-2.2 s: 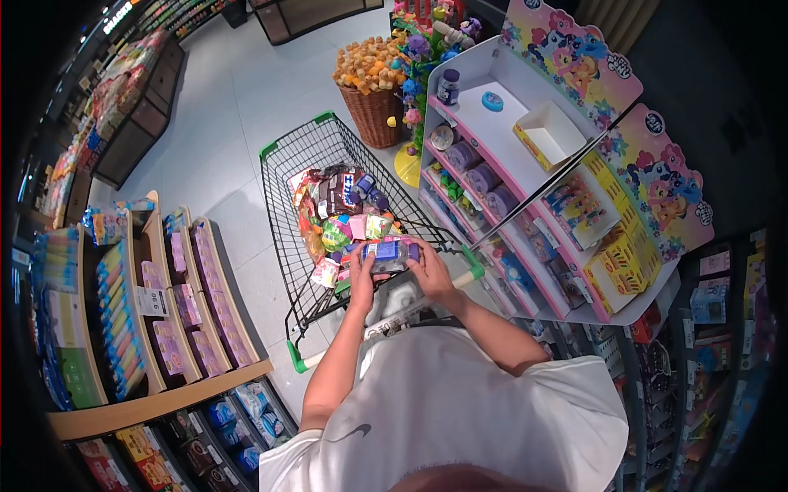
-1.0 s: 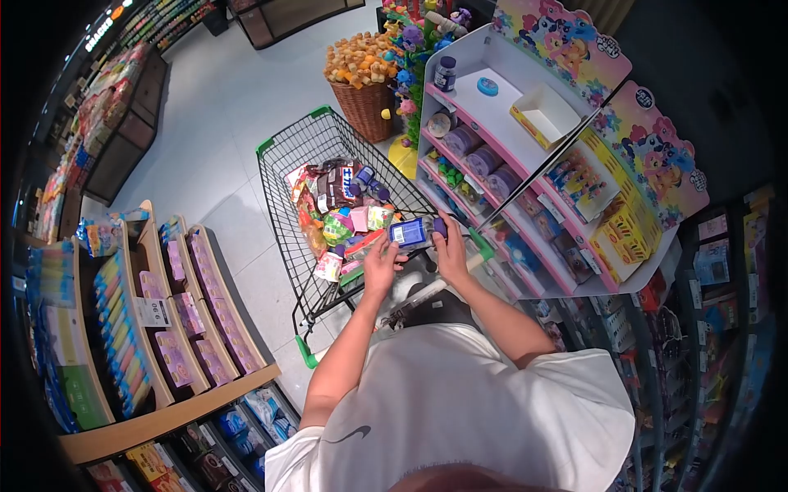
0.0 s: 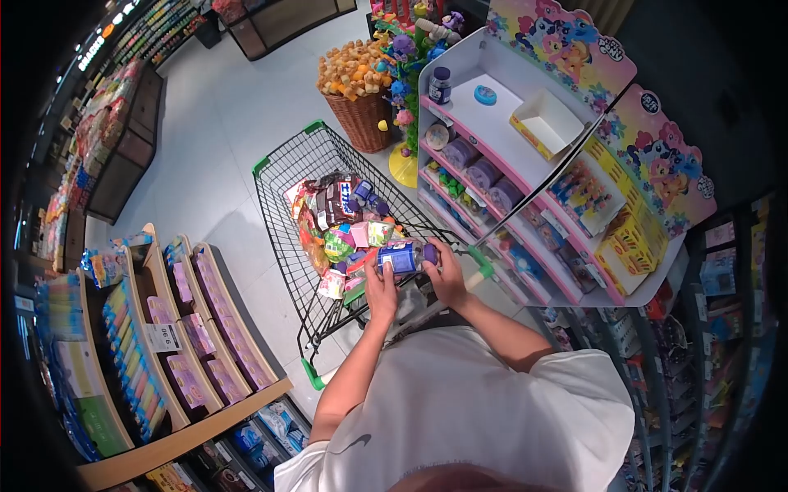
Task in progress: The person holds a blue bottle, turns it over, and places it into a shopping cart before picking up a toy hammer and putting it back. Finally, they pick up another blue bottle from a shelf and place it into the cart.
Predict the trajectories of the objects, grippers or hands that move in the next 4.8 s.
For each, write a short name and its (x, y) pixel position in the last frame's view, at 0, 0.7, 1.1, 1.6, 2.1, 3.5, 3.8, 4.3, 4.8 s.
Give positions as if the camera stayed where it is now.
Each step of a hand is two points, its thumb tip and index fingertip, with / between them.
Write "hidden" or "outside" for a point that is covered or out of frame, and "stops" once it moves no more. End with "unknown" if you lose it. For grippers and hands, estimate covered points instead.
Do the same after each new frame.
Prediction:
blue-labeled bottle with purple cap: (405, 257) (395, 228) (408, 201) (442, 138) (475, 101) (471, 111) stops
left hand: (387, 264)/(381, 258) (377, 233)/(369, 222) (364, 217)/(374, 219) (352, 210)/(362, 214) (349, 211)/(361, 212) (370, 211)/(370, 212) (371, 211)/(370, 211) (372, 211)/(371, 211) (369, 204)/(372, 206)
right hand: (426, 264)/(431, 239) (416, 226)/(420, 210) (436, 183)/(429, 190) (455, 128)/(461, 118) (478, 96)/(492, 83) (465, 105)/(476, 95) (465, 106)/(474, 97) (475, 107)/(482, 94) (390, 188)/(386, 171)

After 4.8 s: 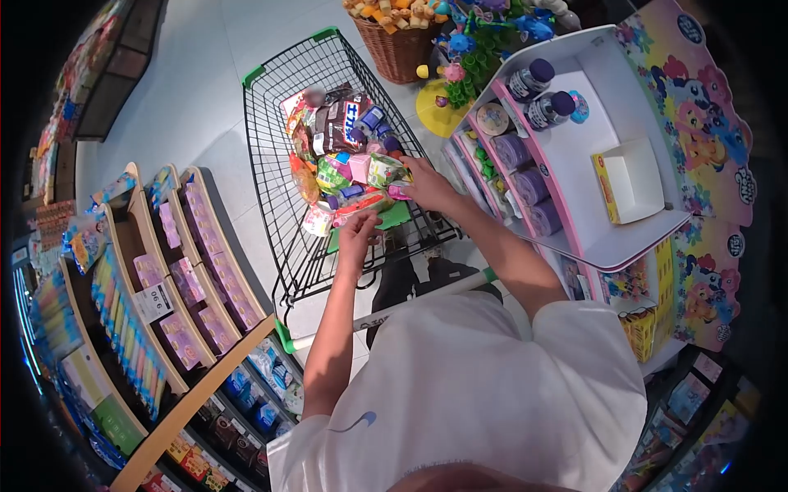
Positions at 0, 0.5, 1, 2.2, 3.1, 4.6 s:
blue-labeled bottle with purple cap: (376, 123) (376, 123) (376, 123) (365, 113) (378, 177) (392, 232)
left hand: (373, 217)/(376, 212) (349, 218)/(349, 212) (332, 192)/(333, 188) (322, 186)/(324, 183) (359, 178)/(359, 160) (372, 251)/(370, 224)
right hand: (404, 190)/(405, 159) (357, 152)/(356, 126) (342, 134)/(348, 109) (350, 126)/(359, 111) (407, 181)/(406, 161) (421, 236)/(422, 212)

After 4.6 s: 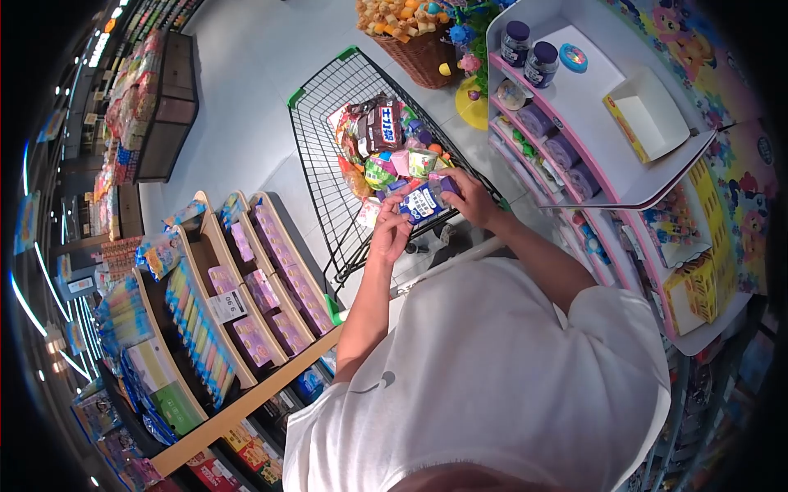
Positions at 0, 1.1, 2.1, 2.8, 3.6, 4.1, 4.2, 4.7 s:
blue-labeled bottle with purple cap: (426, 200) (426, 196) (423, 189) (420, 184) (423, 174) stops
left hand: (406, 216)/(401, 193) (393, 192)/(414, 194) (396, 189)/(404, 181) (398, 189)/(397, 183) (409, 196)/(401, 184) (407, 195)/(401, 182) stops
right hand: (445, 195)/(443, 174) (445, 192)/(446, 172) (444, 187)/(443, 167) (440, 187)/(439, 164) (444, 175)/(444, 154) (448, 175)/(449, 150) stops

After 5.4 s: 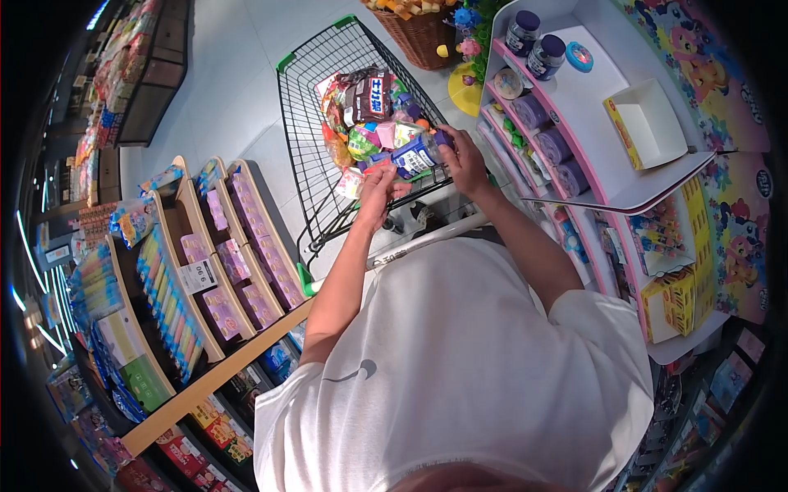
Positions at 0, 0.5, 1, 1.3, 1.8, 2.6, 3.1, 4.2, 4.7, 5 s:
left hand: (391, 167)/(396, 171) (405, 172)/(408, 183) (419, 191)/(413, 188) stops

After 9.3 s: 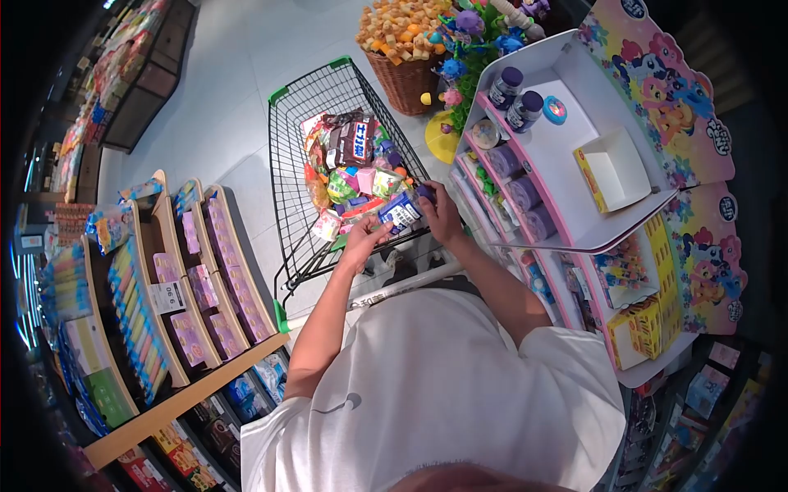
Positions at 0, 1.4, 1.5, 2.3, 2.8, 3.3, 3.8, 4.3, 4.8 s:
left hand: (390, 225)/(387, 224) (371, 213)/(369, 214) (370, 213)/(369, 214) (368, 215)/(367, 215) (373, 218)/(374, 215) (371, 218)/(371, 217) (371, 216)/(375, 220) (361, 213)/(374, 221) (369, 222)/(377, 214)
right hand: (422, 199)/(428, 183) (409, 212)/(417, 198) (409, 212)/(416, 197) (407, 215)/(413, 199) (409, 214)/(416, 199) (411, 214)/(415, 192) (412, 214)/(417, 192) (417, 210)/(419, 194) (419, 209)/(420, 195)

